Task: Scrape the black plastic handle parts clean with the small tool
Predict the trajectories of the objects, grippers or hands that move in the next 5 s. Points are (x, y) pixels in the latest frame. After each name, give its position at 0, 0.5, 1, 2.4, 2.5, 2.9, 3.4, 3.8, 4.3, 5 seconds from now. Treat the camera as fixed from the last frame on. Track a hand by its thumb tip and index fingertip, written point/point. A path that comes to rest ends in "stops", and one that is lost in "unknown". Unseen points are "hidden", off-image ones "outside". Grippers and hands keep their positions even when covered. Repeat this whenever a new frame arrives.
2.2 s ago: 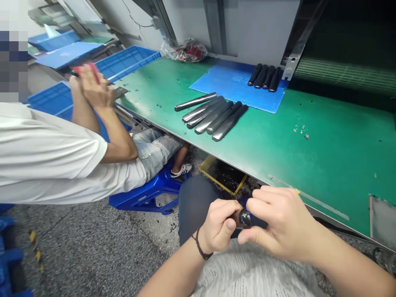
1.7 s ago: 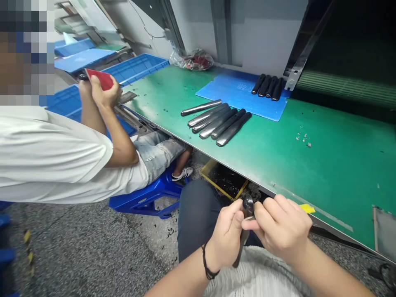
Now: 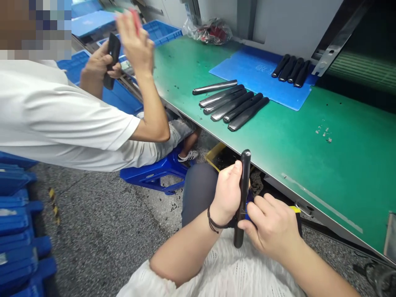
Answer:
yellow utility knife: (293, 210) (285, 213) (252, 185) (256, 205) (257, 206) (307, 211) (257, 206) (306, 209) (312, 206) (320, 206)
black plastic handle part: (243, 198) (227, 183) (217, 173) (246, 206) (247, 206) (249, 201) (248, 205) (249, 204) (250, 204) (256, 196)
left hand: (239, 158)/(246, 181) (215, 146)/(225, 163) (199, 151)/(209, 158) (244, 192)/(241, 200) (244, 191)/(241, 200) (244, 186)/(241, 200) (243, 189)/(243, 199) (242, 187)/(243, 198) (247, 184)/(243, 199) (256, 181)/(246, 200)
right hand: (239, 222)/(254, 219) (228, 230)/(248, 226) (252, 192)/(249, 183) (243, 226)/(258, 218) (243, 224)/(261, 220) (247, 221)/(264, 220) (251, 218)/(260, 218) (252, 215)/(266, 225) (251, 225)/(264, 209) (256, 205)/(272, 206)

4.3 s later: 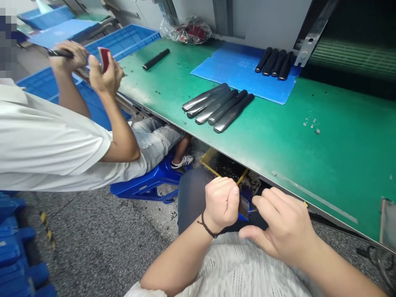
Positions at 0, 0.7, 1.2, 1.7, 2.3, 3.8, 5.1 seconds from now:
yellow utility knife: (303, 205) (312, 202) (320, 188) (311, 191) (318, 189) (316, 172) hidden
black plastic handle part: (241, 208) (248, 199) (252, 202) (249, 198) (255, 202) (273, 180) (212, 92)
left hand: (236, 188)/(234, 204) (245, 183)/(238, 204) (255, 202)/(240, 209) (251, 191)/(237, 209) (253, 193)/(244, 216) (266, 203)/(274, 174) (232, 99)/(236, 89)
right hand: (241, 233)/(255, 212) (247, 209)/(265, 207) (258, 215)/(273, 204) (264, 204)/(272, 206) (253, 207)/(275, 205) (293, 167)/(294, 170) unknown

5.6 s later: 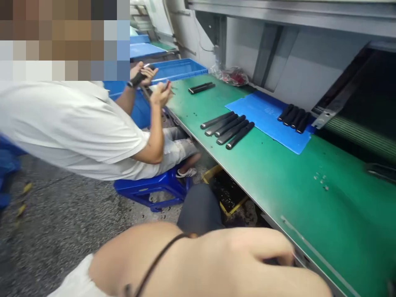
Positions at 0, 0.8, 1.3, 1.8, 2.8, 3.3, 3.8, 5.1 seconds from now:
yellow utility knife: hidden (274, 263) (263, 253) (250, 244) (265, 232) (339, 222) (317, 231) (282, 254)
black plastic handle part: hidden (248, 243) (223, 214) (229, 220) (225, 220) (240, 238) (244, 232) (226, 205)

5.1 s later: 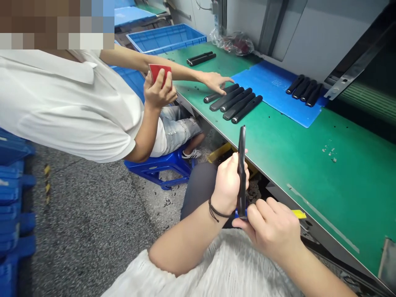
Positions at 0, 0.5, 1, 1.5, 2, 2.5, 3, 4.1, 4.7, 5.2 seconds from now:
yellow utility knife: (296, 214) (286, 217) (261, 211) (279, 209) (299, 207) (306, 212) (268, 201) (321, 200) (312, 205) (301, 215)
black plastic handle part: (242, 173) (221, 170) (240, 179) (241, 208) (244, 210) (248, 201) (251, 203) (249, 219) (249, 215) (251, 206)
left hand: (238, 150)/(249, 153) (213, 155)/(222, 153) (232, 166)/(228, 162) (245, 193)/(240, 209) (247, 194)/(242, 209) (244, 185)/(243, 207) (249, 199)/(244, 213) (256, 195)/(250, 216) (255, 182)/(253, 204) (251, 171)/(250, 194)
right hand: (234, 221)/(255, 222) (259, 199)/(249, 183) (243, 207)/(245, 210) (256, 221)/(255, 217) (238, 227)/(259, 224) (245, 209)/(259, 208) (259, 216)/(262, 207) (257, 207)/(271, 205) (252, 205)/(266, 208) (247, 216)/(257, 216)

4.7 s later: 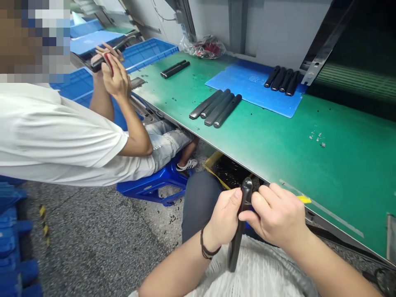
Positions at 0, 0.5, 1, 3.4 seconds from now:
yellow utility knife: (302, 200) (294, 211) (283, 215) (316, 228)
black plastic handle part: (240, 223) (242, 212) (230, 193) (304, 114)
left hand: (241, 186)/(245, 209) (235, 176)/(241, 198) (223, 154)/(230, 179) (289, 140)/(306, 115)
right hand: (240, 213)/(258, 211) (238, 224)/(253, 220) (226, 247)/(247, 232) (310, 228)/(297, 216)

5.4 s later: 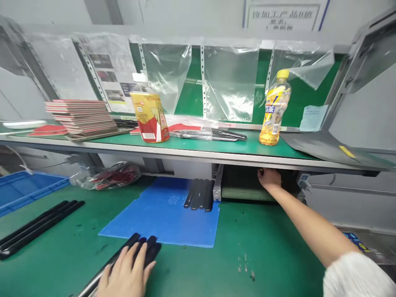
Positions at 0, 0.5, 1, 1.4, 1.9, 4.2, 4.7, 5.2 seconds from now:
black plastic handle part: (148, 257) outside stops
left hand: (147, 263)/(148, 249) outside unknown

